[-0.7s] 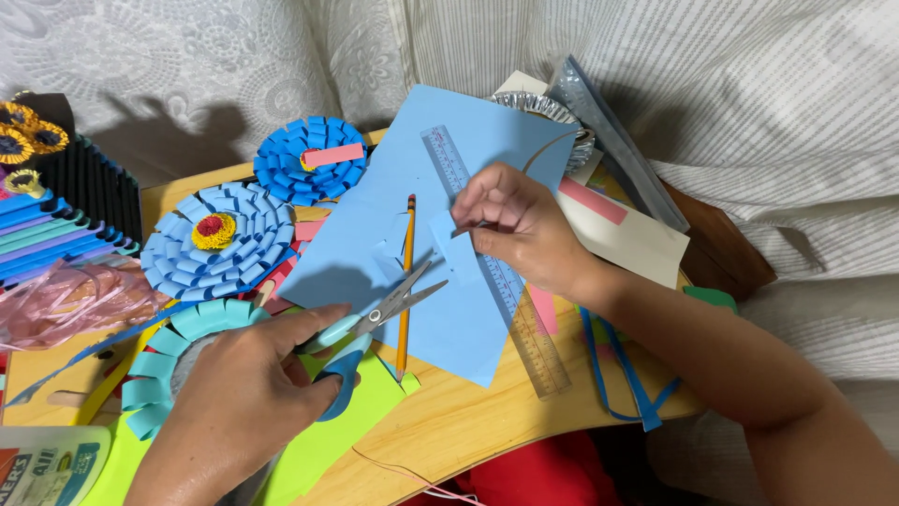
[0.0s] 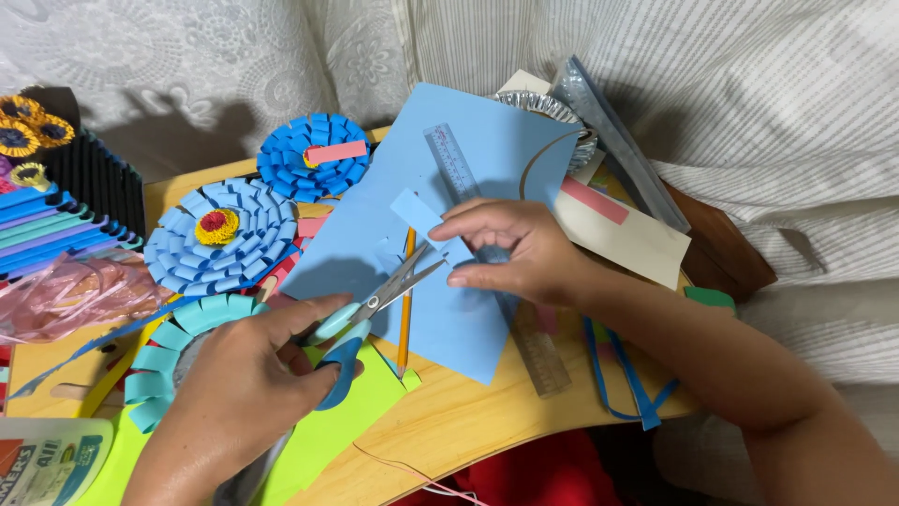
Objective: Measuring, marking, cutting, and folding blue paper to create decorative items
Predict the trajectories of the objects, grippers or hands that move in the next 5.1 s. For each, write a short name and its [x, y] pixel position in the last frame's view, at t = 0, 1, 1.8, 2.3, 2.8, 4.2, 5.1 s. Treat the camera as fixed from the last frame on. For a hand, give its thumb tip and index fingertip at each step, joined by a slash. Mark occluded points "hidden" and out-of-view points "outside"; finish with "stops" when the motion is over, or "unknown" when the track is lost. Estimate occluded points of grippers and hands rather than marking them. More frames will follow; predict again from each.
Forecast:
scissors with teal and blue handles: [371, 304] [393, 305] [394, 304] [394, 307] [394, 308] [377, 305] [389, 308]
light blue paper strip: [431, 228] [426, 266] [426, 268] [426, 267] [425, 268] [439, 240] [434, 265]
left hand: [331, 372]/[354, 299] [349, 372]/[375, 302] [353, 368]/[374, 299] [346, 365]/[372, 296] [343, 369]/[371, 302] [339, 370]/[356, 303] [347, 373]/[368, 301]
right hand: [451, 284]/[438, 234] [444, 290]/[422, 259] [441, 289]/[422, 263] [442, 291]/[417, 263] [443, 295]/[417, 266] [449, 285]/[428, 207] [443, 298]/[420, 269]

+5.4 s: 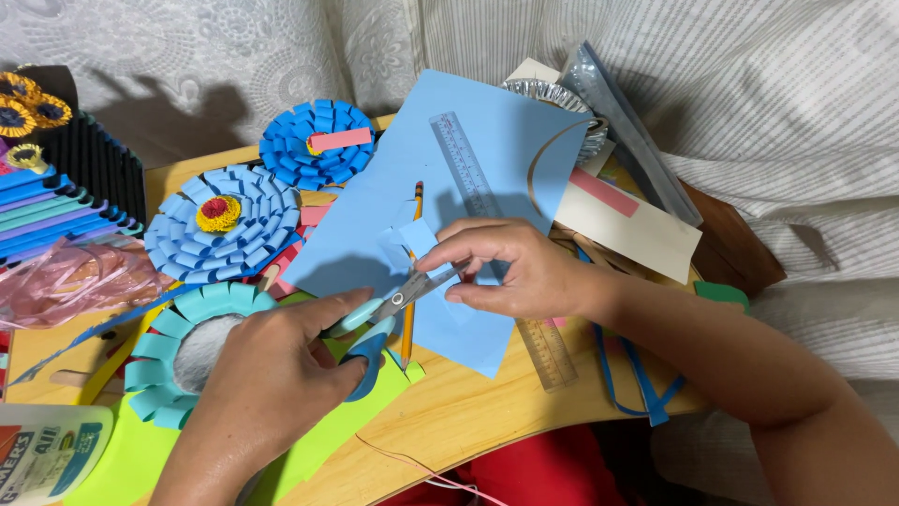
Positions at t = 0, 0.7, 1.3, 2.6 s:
right hand: [447, 295]/[421, 269] [447, 300]/[418, 271] [446, 300]/[417, 274] [455, 295]/[434, 244]

